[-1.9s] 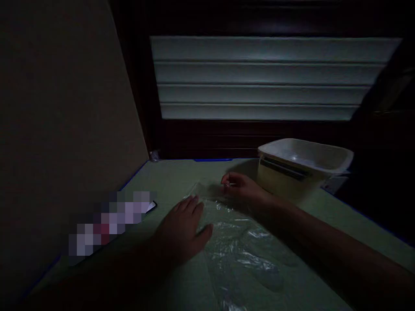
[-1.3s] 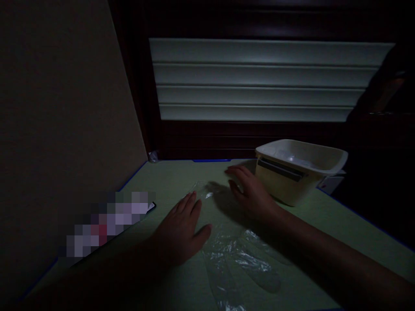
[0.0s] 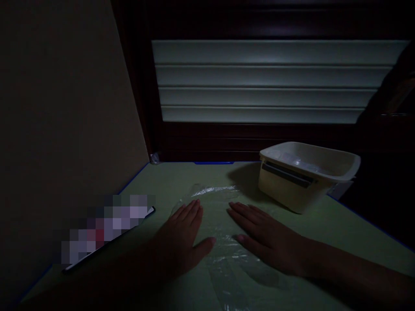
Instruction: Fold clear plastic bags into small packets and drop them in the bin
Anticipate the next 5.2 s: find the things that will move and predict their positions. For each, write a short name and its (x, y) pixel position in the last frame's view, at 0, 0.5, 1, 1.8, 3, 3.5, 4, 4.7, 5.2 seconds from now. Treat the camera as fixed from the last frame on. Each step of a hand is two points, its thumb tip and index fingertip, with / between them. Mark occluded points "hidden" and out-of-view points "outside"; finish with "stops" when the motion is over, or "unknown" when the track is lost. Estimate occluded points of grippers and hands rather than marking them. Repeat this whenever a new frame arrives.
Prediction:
clear plastic glove-shaped bag: (227, 240) (226, 240) (227, 234) (228, 236) (227, 233) (228, 235) (228, 234) (232, 233) (233, 230)
left hand: (210, 241)/(204, 210) (212, 240)/(205, 210) (210, 260)/(218, 252) (223, 264)/(219, 268) (207, 244)/(215, 248) (215, 257)/(219, 259) (218, 252)/(219, 258) (212, 257)/(222, 255) (218, 274)/(215, 273)
right hand: (238, 241)/(228, 213) outside/(234, 290) (238, 274)/(246, 282) (232, 256)/(237, 267) (238, 243)/(234, 252) (243, 249)/(222, 245) (248, 248)/(241, 257) (250, 303)/outside (245, 268)/(246, 281)

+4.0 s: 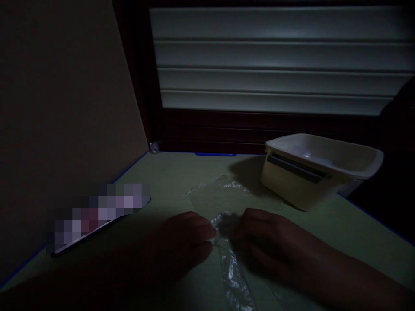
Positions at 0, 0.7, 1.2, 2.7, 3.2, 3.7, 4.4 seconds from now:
clear plastic glove-shaped bag: (225, 228) (228, 227) (230, 225) (230, 226) (230, 222) (231, 221) (228, 219)
left hand: (212, 246)/(213, 252) (206, 250)/(216, 249) (211, 268)/(208, 268) (213, 262)/(212, 262) (210, 259)/(215, 252) (213, 269)/(208, 261) (214, 258)/(209, 251)
right hand: (245, 244)/(236, 253) (243, 304)/outside (241, 267)/(240, 282) (238, 291)/(222, 289) (234, 254)/(235, 267) (238, 226)/(243, 228) (238, 246)/(230, 254)

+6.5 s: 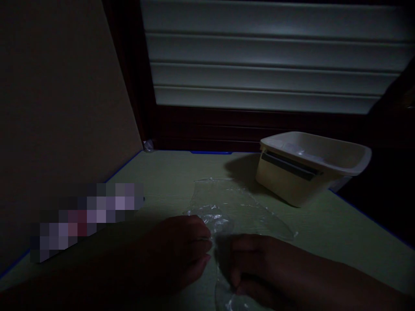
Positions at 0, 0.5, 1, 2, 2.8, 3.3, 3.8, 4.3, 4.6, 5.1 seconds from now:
clear plastic glove-shaped bag: (226, 228) (225, 226) (225, 225) (222, 225) (223, 222) (222, 221) (222, 225) (219, 233) stops
right hand: (243, 285)/(237, 300) (234, 267)/(231, 278) (230, 270)/(223, 262) (229, 234)/(225, 237) (224, 251)/(218, 258) (228, 253)/(214, 255) (249, 231)/(236, 234) (246, 257)/(217, 257) (241, 279)/(233, 276) (236, 250)/(235, 259)

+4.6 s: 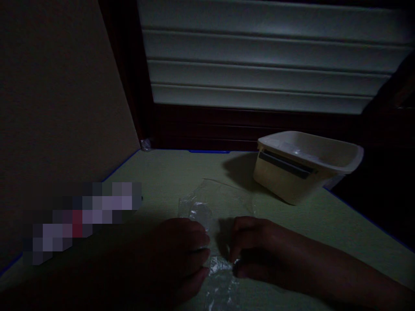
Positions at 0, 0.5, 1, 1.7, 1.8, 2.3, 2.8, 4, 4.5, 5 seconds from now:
clear plastic glove-shaped bag: (218, 232) (219, 231) (218, 226) (215, 216) (214, 216) (215, 216) (216, 216) (214, 225) (213, 222) (208, 220)
left hand: (207, 267)/(200, 269) (207, 274)/(220, 252) (211, 255)/(202, 261) (197, 226)/(205, 198) (195, 224)/(204, 195) (212, 260)/(214, 252) (200, 228)/(197, 233) (206, 256)/(201, 263) (218, 275)/(213, 255) unknown
right hand: (239, 275)/(231, 273) (234, 247)/(233, 256) (229, 248)/(230, 257) (230, 237)/(229, 227) (230, 235)/(230, 234) (223, 255)/(217, 260) (227, 253)/(215, 261) (248, 256)/(237, 256) (238, 255)/(235, 260) (245, 241)/(232, 239)

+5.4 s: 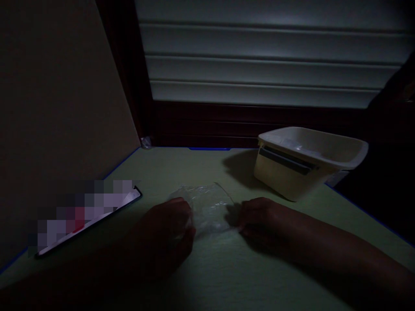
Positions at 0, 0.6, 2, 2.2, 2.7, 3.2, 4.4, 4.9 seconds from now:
clear plastic glove-shaped bag: (206, 213) (214, 221) (214, 214) (211, 213) (208, 235) (218, 249) (218, 249) (214, 251)
left hand: (192, 224)/(187, 237) (193, 224)/(208, 210) (193, 242)/(201, 243) (192, 242)/(206, 242) (179, 207)/(194, 210) (192, 243)/(205, 240) (192, 205)/(194, 195) (192, 199)/(194, 201)
right hand: (247, 232)/(239, 243) (252, 228)/(249, 234) (269, 247)/(255, 212) (249, 250)/(236, 219) (261, 256)/(237, 229) (246, 221)/(232, 204) (232, 194)/(233, 196) (229, 198)/(229, 201)

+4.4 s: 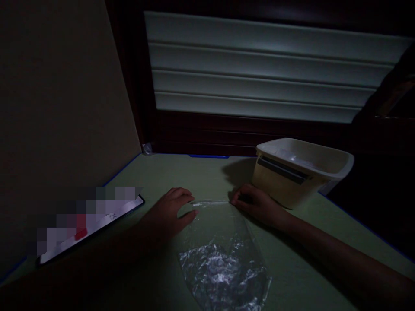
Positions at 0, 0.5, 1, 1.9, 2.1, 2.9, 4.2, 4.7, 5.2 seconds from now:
clear plastic glove-shaped bag: (220, 257) (217, 259) (215, 254) (218, 259) (218, 259) (221, 262) (220, 262) (226, 254) (226, 246)
left hand: (195, 211)/(197, 201) (194, 205)/(196, 208) (197, 202)/(195, 205) (195, 214)/(201, 213) (193, 214)/(200, 217) (193, 224)/(196, 229) (193, 242)/(186, 243) (194, 231)/(197, 231) (197, 227)/(204, 226)
right hand: (233, 201)/(234, 203) (231, 205)/(231, 208) (232, 216)/(228, 194) (236, 215)/(235, 217) (237, 213)/(236, 215) (242, 223)/(238, 226) (247, 239)/(243, 242) unknown

